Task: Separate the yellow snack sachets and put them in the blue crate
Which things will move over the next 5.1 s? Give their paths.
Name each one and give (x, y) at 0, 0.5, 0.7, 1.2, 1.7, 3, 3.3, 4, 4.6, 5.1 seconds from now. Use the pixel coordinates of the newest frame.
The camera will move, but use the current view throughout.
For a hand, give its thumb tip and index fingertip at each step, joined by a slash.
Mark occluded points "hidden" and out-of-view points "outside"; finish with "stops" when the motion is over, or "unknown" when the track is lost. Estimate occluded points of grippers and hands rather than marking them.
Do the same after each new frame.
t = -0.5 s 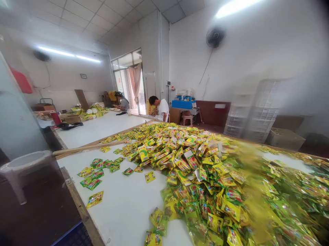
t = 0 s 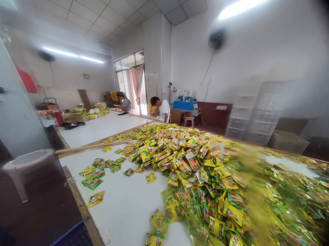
yellow snack sachet: (153, 241) (153, 241) (153, 241) (153, 241) (153, 241) (153, 241) (153, 241) (195, 238) outside hidden

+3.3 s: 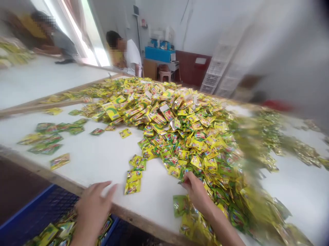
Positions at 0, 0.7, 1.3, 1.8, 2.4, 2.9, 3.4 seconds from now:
small yellow-green snack box: hidden hidden hidden (169, 123) (175, 210) (176, 211) (175, 215)
bunch of yellow-green snack sachets: (183, 180) (182, 184) (174, 177) (176, 180) (180, 183) (181, 197) hidden
yellow snack sachet: (134, 176) (163, 168) (169, 178) hidden hidden hidden hidden
left hand: (117, 185)/(112, 182) (168, 170)/(164, 168) (177, 181)/(175, 182) (173, 124)/(172, 126) (169, 186)/(174, 190) (186, 214)/(187, 197) (180, 205)/(181, 202)
right hand: (186, 184)/(184, 183) (184, 184)/(185, 179) (177, 178)/(179, 176) unknown

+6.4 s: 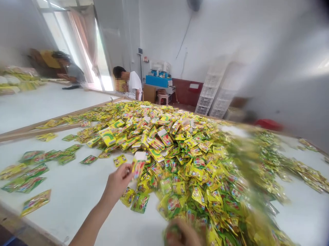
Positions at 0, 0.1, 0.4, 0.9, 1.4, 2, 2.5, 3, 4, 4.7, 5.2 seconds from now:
small yellow-green snack box: (138, 167) (150, 199) outside outside outside outside outside outside hidden hidden hidden
bunch of yellow-green snack sachets: hidden (176, 206) (176, 223) outside outside hidden hidden hidden hidden hidden hidden
bunch of yellow-green snack sachets: hidden hidden hidden hidden hidden hidden hidden hidden (175, 200) (167, 231) (179, 218)
left hand: (137, 171)/(136, 170) (146, 198)/(147, 194) (175, 242)/(173, 240) outside outside outside/(173, 245) (165, 244)/(166, 234) outside unknown

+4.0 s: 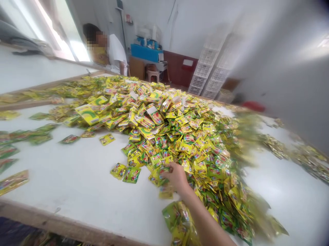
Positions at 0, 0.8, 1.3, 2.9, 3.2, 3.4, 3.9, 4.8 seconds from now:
small yellow-green snack box: hidden hidden (146, 130) hidden hidden (154, 234) (164, 234) (155, 214)
bunch of yellow-green snack sachets: (164, 172) (157, 197) (168, 187) hidden hidden (153, 214) hidden hidden
right hand: (162, 172)/(165, 168) (160, 197)/(162, 190) (171, 181)/(171, 178) unknown

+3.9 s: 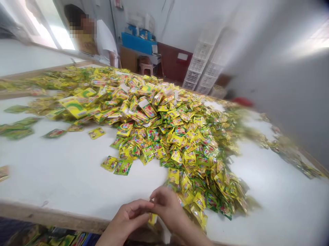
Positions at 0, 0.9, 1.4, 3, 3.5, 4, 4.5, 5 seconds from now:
small yellow-green snack box: (153, 217) (145, 202) (143, 213) (143, 213) hidden hidden hidden hidden
bunch of yellow snack sachets: hidden hidden hidden hidden (158, 152) (156, 156) (146, 158) (149, 154)
left hand: (149, 207)/(153, 202) (146, 199)/(146, 189) (142, 196)/(146, 197) (141, 207)/(147, 194) unknown
right hand: (150, 203)/(154, 198) (147, 203)/(153, 200) (153, 201)/(151, 199) (151, 208)/(149, 203) (163, 157)/(157, 154) (160, 162)/(156, 161) (144, 156)/(150, 156) (152, 156)/(153, 158)

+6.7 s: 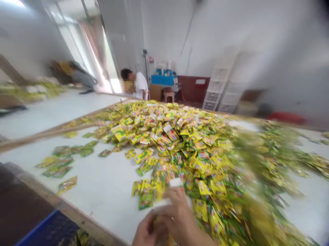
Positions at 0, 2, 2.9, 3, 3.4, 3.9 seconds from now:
small yellow-green snack box: (161, 222) (166, 240) hidden hidden hidden hidden
bunch of yellow snack sachets: hidden hidden hidden hidden (169, 198) (174, 214)
green-yellow snack sachet: (146, 200) (146, 200) (146, 200) (146, 200) (155, 202) (172, 217)
left hand: (167, 220)/(167, 210) (165, 227)/(168, 224) unknown
right hand: (164, 215)/(161, 220) (167, 230)/(167, 229) (162, 194)/(161, 191) (172, 192)/(168, 190) (169, 201)/(167, 200) (177, 222)/(179, 212)

